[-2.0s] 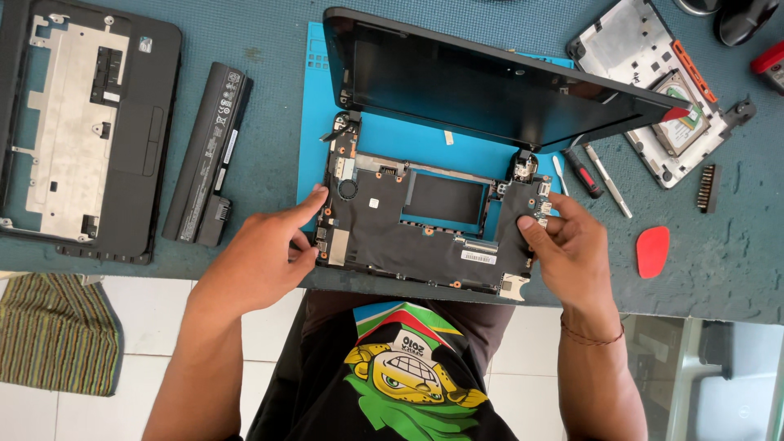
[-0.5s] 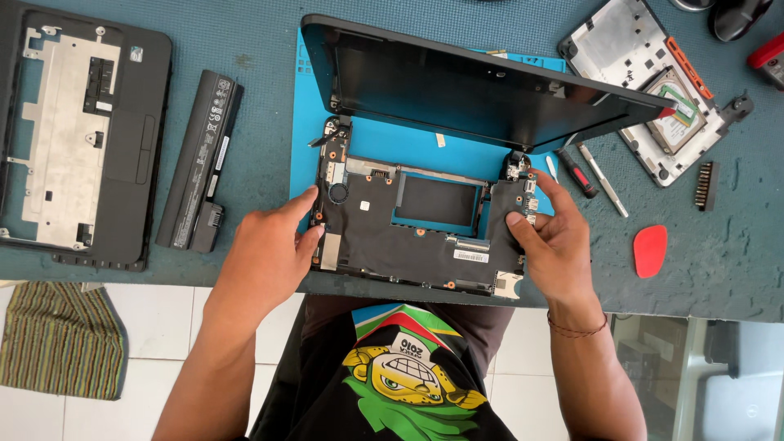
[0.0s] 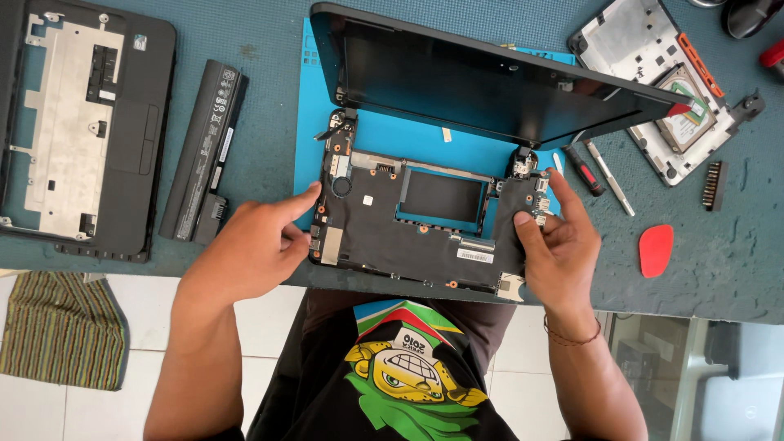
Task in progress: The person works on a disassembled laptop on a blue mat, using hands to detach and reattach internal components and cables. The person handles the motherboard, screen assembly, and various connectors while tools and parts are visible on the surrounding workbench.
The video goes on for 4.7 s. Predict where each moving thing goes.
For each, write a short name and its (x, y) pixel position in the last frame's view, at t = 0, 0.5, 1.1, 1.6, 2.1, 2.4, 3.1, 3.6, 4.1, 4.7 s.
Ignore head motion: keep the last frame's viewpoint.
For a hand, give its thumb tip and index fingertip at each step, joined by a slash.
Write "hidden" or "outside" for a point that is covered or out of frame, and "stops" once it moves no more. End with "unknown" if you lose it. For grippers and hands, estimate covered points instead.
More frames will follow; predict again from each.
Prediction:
left hand: (301, 241)/(325, 189) (296, 245)/(323, 188) (297, 247)/(323, 189) (306, 253)/(323, 190) (314, 253)/(320, 196) (312, 252)/(321, 194) (303, 258)/(319, 196) (305, 258)/(321, 197) (305, 237)/(320, 194) (317, 236)/(320, 196)
right hand: (525, 219)/(552, 178) (534, 215)/(559, 178) (535, 210)/(561, 170) (533, 206)/(554, 174) (490, 221)/(539, 181) (443, 264)/(493, 200) (440, 269)/(425, 244) (436, 275)/(426, 258) (436, 276)/(427, 260) (435, 272)/(425, 251)

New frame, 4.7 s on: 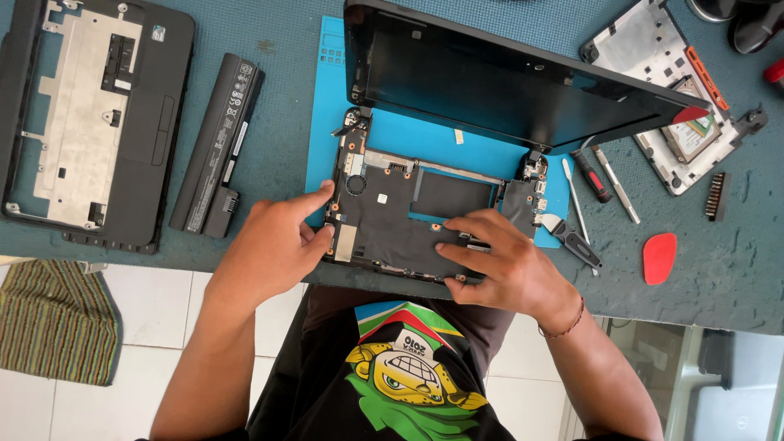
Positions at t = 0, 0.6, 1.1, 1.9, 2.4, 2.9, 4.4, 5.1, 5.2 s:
left hand: (331, 233)/(334, 193) (334, 232)/(334, 194) (332, 230)/(335, 194) (314, 229)/(334, 196) (324, 232)/(334, 194) (334, 228)/(335, 189) (349, 268)/(325, 234) (350, 264)/(324, 242) (351, 265)/(323, 242)
right hand: (448, 272)/(438, 251) (450, 271)/(438, 253) (451, 276)/(438, 253) (453, 276)/(440, 246) (450, 278)/(433, 256) (448, 273)/(437, 257) (434, 276)/(421, 259) stops

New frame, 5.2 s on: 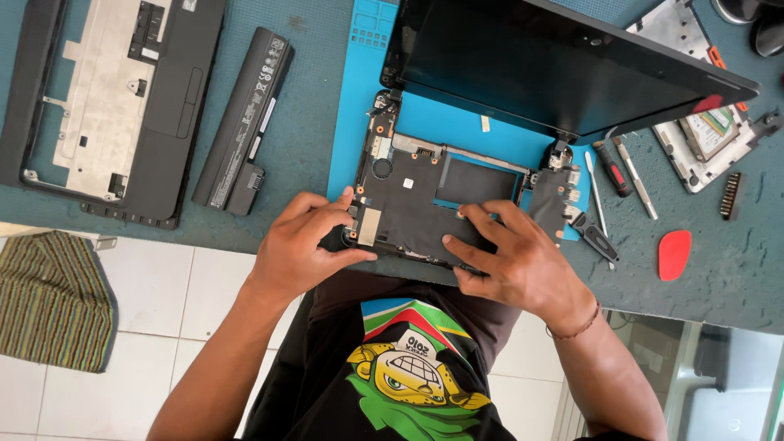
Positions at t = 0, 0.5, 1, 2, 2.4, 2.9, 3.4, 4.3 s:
left hand: (373, 248)/(348, 223) (382, 248)/(371, 223) (393, 248)/(374, 223) (524, 211)/(537, 181) (537, 193)/(549, 165) (531, 179)/(548, 164) (542, 185)/(549, 171) (542, 198)/(551, 170)
right hand: (456, 262)/(444, 244) (460, 261)/(454, 236) (544, 196)/(562, 166) (559, 178)/(563, 165) (561, 180)/(563, 166) (562, 179)/(566, 167) (564, 179)/(568, 168) (577, 182)/(575, 164)

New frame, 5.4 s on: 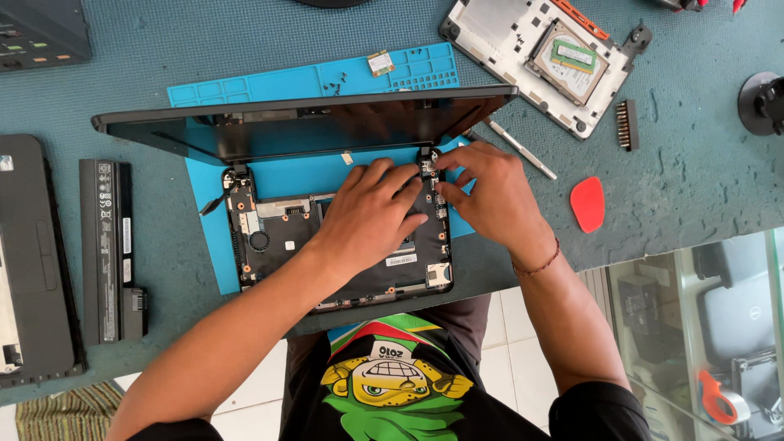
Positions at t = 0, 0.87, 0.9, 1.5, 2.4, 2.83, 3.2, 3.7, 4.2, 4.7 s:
left hand: (421, 214)/(418, 181) (423, 213)/(422, 170) (423, 213)/(421, 171) (427, 216)/(430, 168) (435, 251)/(410, 187) (441, 258)/(417, 179) (452, 249)/(415, 185) (453, 251)/(415, 181) (451, 246)/(416, 182) (435, 235)/(415, 180)
right hand: (444, 187)/(436, 165) (437, 181)/(433, 169) (437, 180)/(433, 169) (436, 169)/(436, 172) (434, 186)/(436, 167) (434, 189)/(437, 167) (448, 173)/(437, 161) (450, 178)/(420, 175) (434, 179)/(433, 174) (435, 168)/(449, 156)

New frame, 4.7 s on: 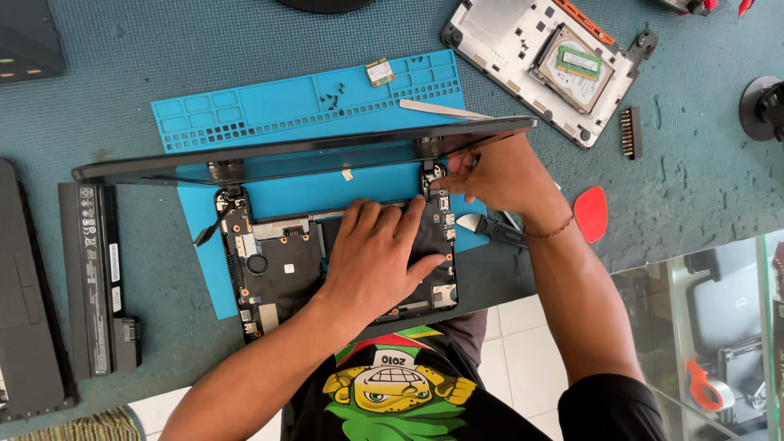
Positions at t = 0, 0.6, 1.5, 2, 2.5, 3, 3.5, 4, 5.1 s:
black laptop motherboard: (344, 272) (344, 271) (348, 270) (346, 271) (347, 275) (348, 277) (349, 276) (352, 277) (342, 251)
open black laptop chassis with screen: (328, 214) (328, 214) (328, 214) (328, 214) (328, 214) (328, 214) (328, 214) (328, 214) (327, 175)
left hand: (442, 256)/(421, 199) (438, 253)/(417, 197) (429, 243)/(417, 200) (417, 277)/(406, 215) (285, 317)/(262, 293) (376, 340)/(334, 296) (440, 318)/(432, 289) (450, 318)/(433, 292) (412, 302)/(422, 257)
right hand: (440, 185)/(454, 172) (429, 179)/(455, 168) (443, 207)/(442, 187) (447, 206)/(435, 185) (442, 206)/(441, 193) (442, 209)/(440, 190) (447, 209)/(443, 186) (451, 251)/(453, 238) (431, 214)/(438, 209)

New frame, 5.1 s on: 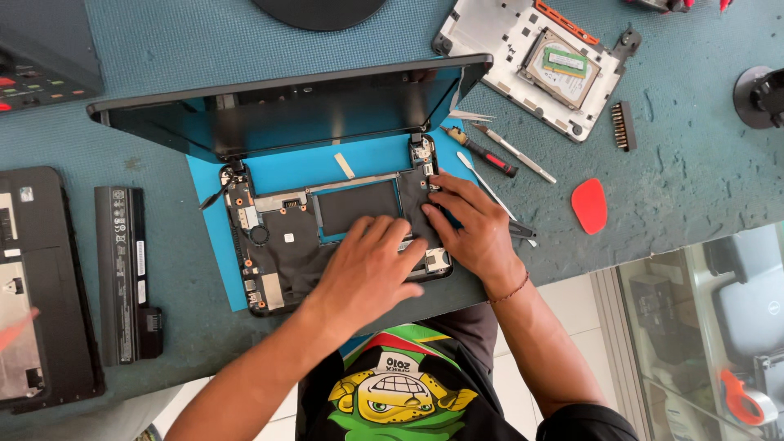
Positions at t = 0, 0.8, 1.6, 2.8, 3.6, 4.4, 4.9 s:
left hand: (413, 292)/(419, 246) (417, 269)/(421, 228) (425, 246)/(406, 248) (416, 225)/(402, 248) (408, 249)/(398, 265) (410, 250)/(392, 267) (411, 251)/(390, 267)
right hand: (424, 203)/(431, 198) (420, 186)/(427, 173) (422, 180)/(420, 149) (424, 150)/(423, 154) (449, 143)/(441, 150) (441, 159)/(436, 165) (443, 158)/(439, 171)

